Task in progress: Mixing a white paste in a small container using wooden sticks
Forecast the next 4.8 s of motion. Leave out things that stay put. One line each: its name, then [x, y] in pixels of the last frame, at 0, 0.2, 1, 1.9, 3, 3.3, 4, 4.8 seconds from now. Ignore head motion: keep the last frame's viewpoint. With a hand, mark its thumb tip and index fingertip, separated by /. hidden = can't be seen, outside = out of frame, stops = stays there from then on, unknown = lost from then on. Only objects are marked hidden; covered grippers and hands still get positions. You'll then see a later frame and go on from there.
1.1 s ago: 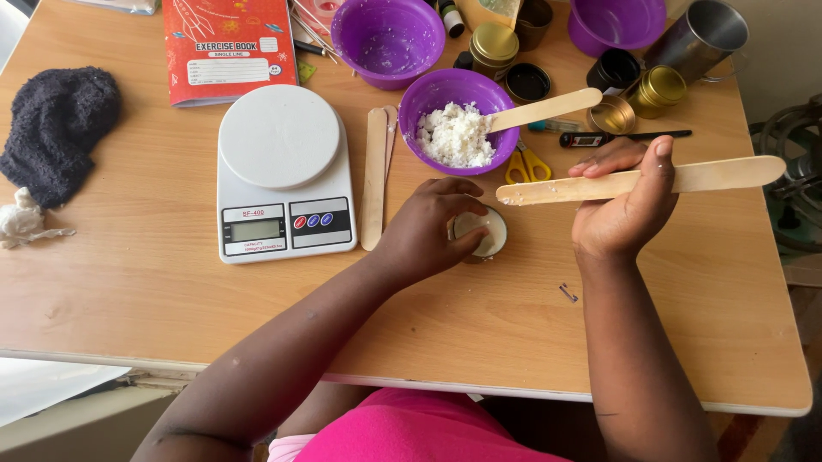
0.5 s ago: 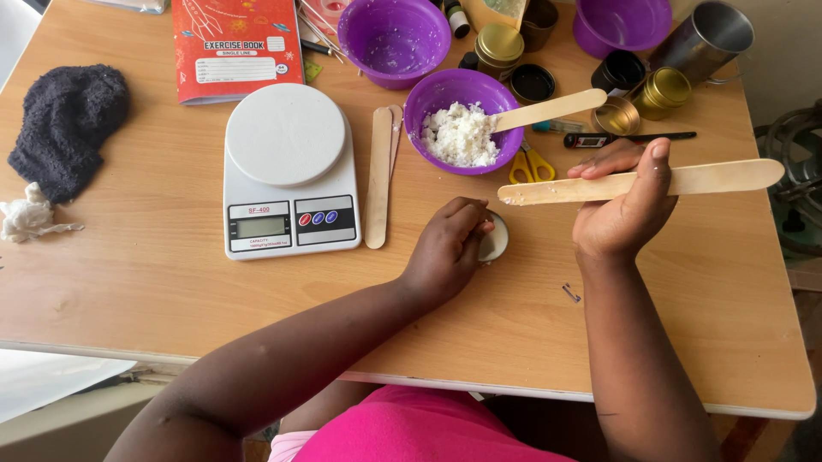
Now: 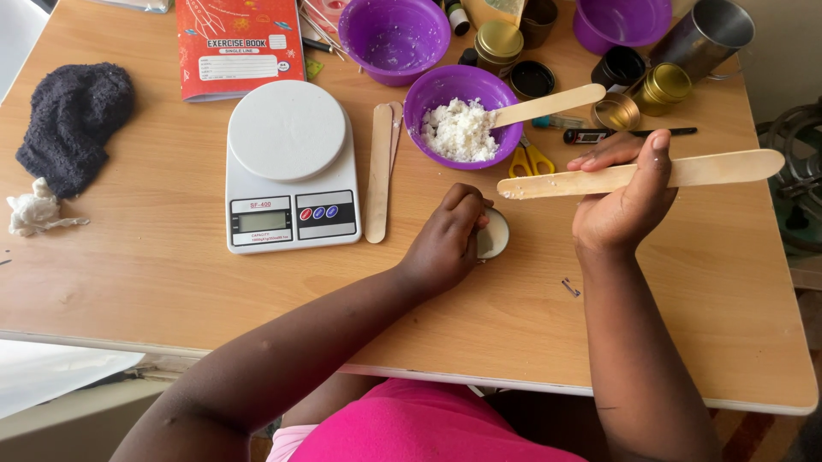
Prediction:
long flat wooden stick: [641, 175] [641, 176] [594, 184] [606, 180] [649, 205] [647, 201] [556, 219] [593, 210]
left hand: [479, 215]/[485, 218] [473, 221]/[478, 225] [487, 213]/[485, 216] [493, 227]/[475, 218] [493, 255]/[491, 197] [491, 223]/[490, 204] [483, 271]/[482, 198] [476, 270]/[489, 190]
right hand: [664, 137]/[596, 172] [664, 138]/[596, 173] [581, 149]/[546, 189] [597, 146]/[563, 184] [690, 171]/[628, 200] [672, 164]/[614, 201] [541, 221]/[509, 224] [599, 170]/[569, 220]

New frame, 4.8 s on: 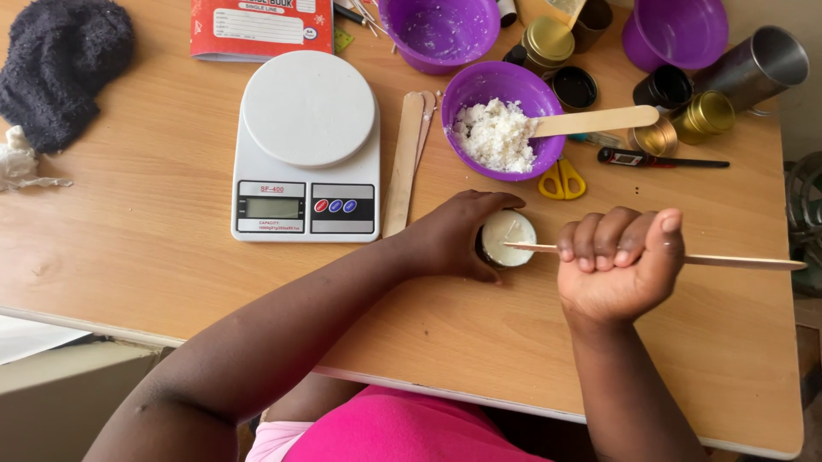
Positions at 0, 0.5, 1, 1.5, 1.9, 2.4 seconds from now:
long flat wooden stick: [655, 255] [631, 266] [680, 277] [707, 255] [700, 252] [699, 251]
left hand: [497, 288]/[522, 204] [506, 286]/[515, 215] [506, 278]/[512, 235] [498, 268]/[512, 240] [501, 272]/[511, 230] [502, 273]/[504, 252]
right hand: [672, 214]/[624, 260] [617, 227]/[595, 272] [662, 249]/[646, 285] [705, 218]/[673, 262] [695, 216]/[669, 259] [695, 216]/[669, 257]

